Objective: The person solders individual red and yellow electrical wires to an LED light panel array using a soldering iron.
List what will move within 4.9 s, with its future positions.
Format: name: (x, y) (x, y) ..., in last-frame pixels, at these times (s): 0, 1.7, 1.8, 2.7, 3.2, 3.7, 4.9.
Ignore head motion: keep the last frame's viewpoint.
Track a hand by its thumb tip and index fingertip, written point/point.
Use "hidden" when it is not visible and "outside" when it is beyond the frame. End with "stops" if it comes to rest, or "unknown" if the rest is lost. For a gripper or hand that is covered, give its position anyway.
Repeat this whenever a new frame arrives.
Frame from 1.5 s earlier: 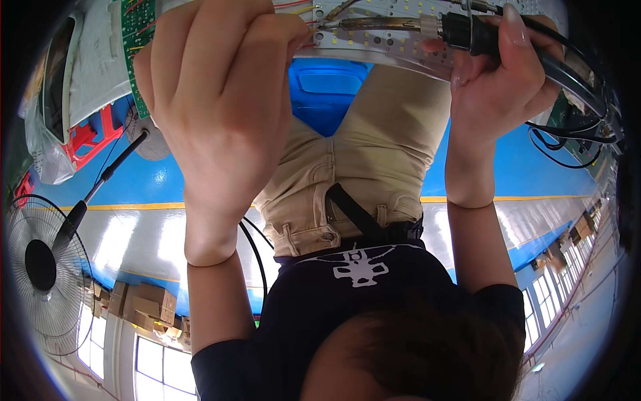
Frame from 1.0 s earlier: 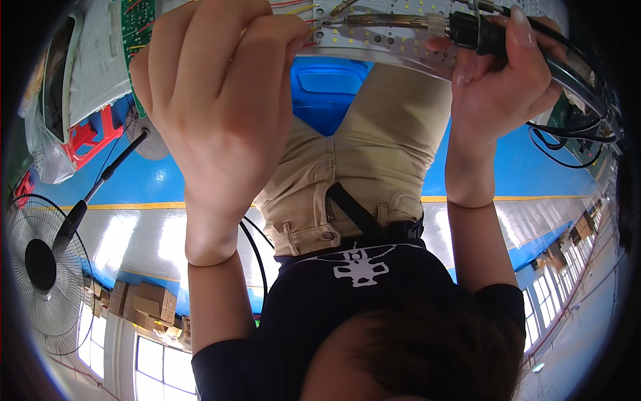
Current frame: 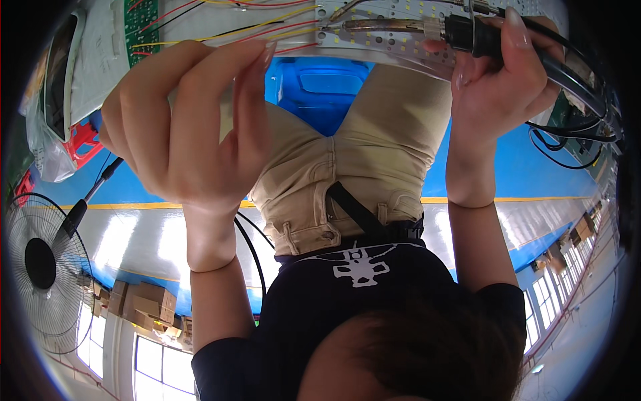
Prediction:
left hand: (252, 47)/(245, 48) (265, 56)/(259, 52) (265, 55)/(259, 51) (271, 55)/(265, 51) (272, 54)/(267, 53) (276, 55)/(270, 52) (276, 58)/(270, 55)
right hand: (475, 33)/(501, 7) (488, 34)/(500, 12) (491, 32)/(500, 12) (485, 26)/(480, 20) (485, 27)/(479, 24) (486, 32)/(483, 33) (480, 35)/(482, 44)

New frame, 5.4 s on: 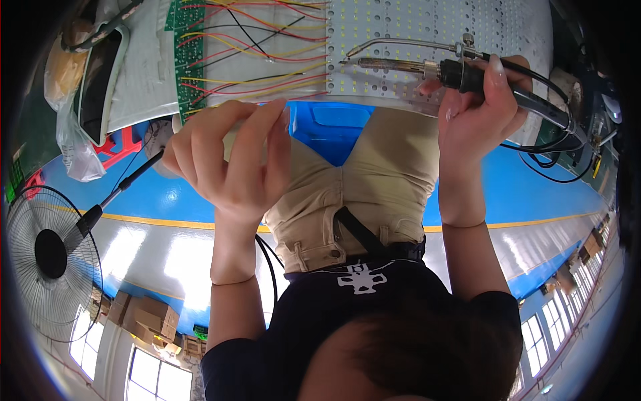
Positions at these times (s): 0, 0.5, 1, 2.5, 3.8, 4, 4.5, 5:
soldering iron: (469, 78) (537, 85) (528, 76) (515, 80) (514, 78) stops
left hand: (275, 112)/(277, 104) (148, 79)/(148, 84) (168, 57)/(162, 68) unknown
right hand: (473, 55)/(476, 68) (555, 87)/(540, 93) (543, 76)/(531, 78) (524, 74)/(519, 81) (523, 72)/(518, 77) (520, 70)/(514, 77) (519, 68)/(514, 74) (520, 73)/(515, 80)

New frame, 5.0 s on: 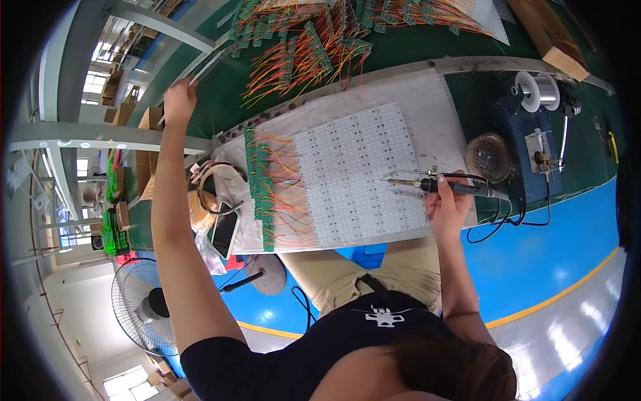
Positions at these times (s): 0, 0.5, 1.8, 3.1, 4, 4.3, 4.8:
soldering iron: (434, 185) (438, 187) (434, 187) (453, 173) (452, 175) (455, 178) (456, 180)
white LED panel: (200, 72) (213, 91) (220, 109) stops
green circuit strip with wires: (287, 62) (287, 62) (280, 64) (280, 224) (225, 229) (261, 192) (262, 190)
left hand: (195, 82)/(194, 77) (200, 110)/(206, 95) (266, 73)/(263, 71) (246, 224)/(249, 226) (187, 190)/(200, 185) (257, 157)/(254, 160) (267, 158)/(267, 152)
right hand: (439, 176)/(441, 182) (444, 178)/(446, 184) (440, 177)/(443, 182) (460, 165)/(459, 173) (461, 168)/(457, 173) (463, 171)/(458, 175) (465, 174)/(461, 178)

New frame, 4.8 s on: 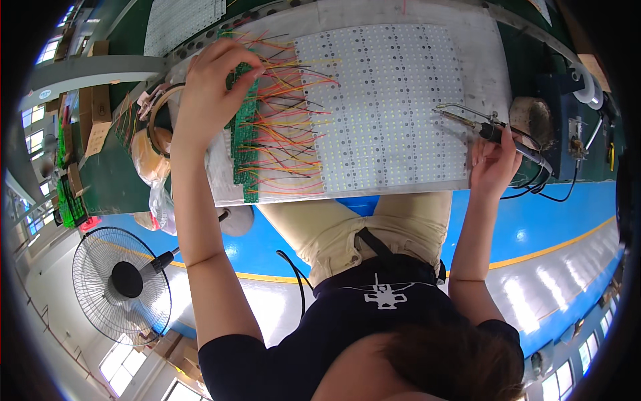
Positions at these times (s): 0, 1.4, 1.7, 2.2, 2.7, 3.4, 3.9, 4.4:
soldering iron: (494, 133) (432, 7) (413, 18) (407, 21) stops
left hand: (253, 70)/(253, 61) (305, 42)/(303, 39) stops
right hand: (505, 129)/(500, 132) outside/(438, 10) (411, 3)/(419, 16) (408, 7)/(416, 21) stops

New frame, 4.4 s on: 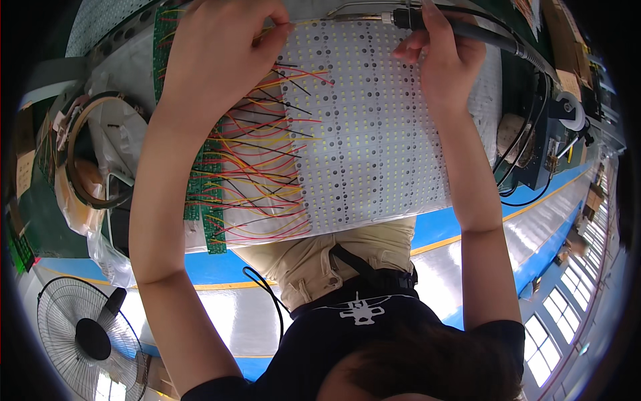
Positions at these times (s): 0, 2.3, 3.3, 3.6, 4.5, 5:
left hand: (282, 28)/(276, 26) (284, 24)/(275, 32) (286, 25)/(275, 34) (285, 26)/(274, 35) (287, 25)/(281, 20) (227, 64)/(247, 40)

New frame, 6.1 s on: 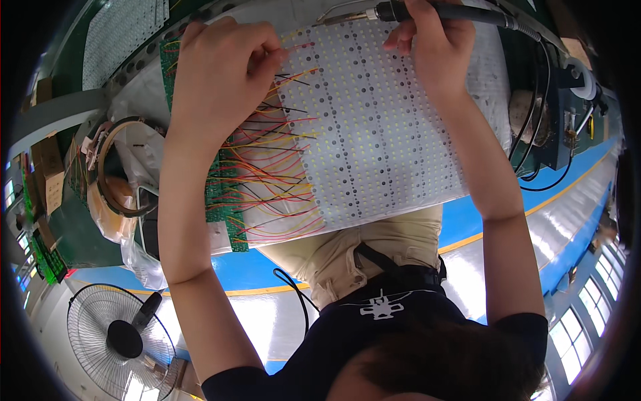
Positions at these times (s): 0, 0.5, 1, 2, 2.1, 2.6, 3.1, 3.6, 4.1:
left hand: (276, 51)/(271, 53) (275, 48)/(271, 49) (276, 48)/(271, 49) (279, 47)/(271, 49) (279, 48)/(272, 49) (284, 47)/(280, 44) (282, 47)/(282, 46) (282, 46)/(281, 47) (275, 32)/(270, 23)

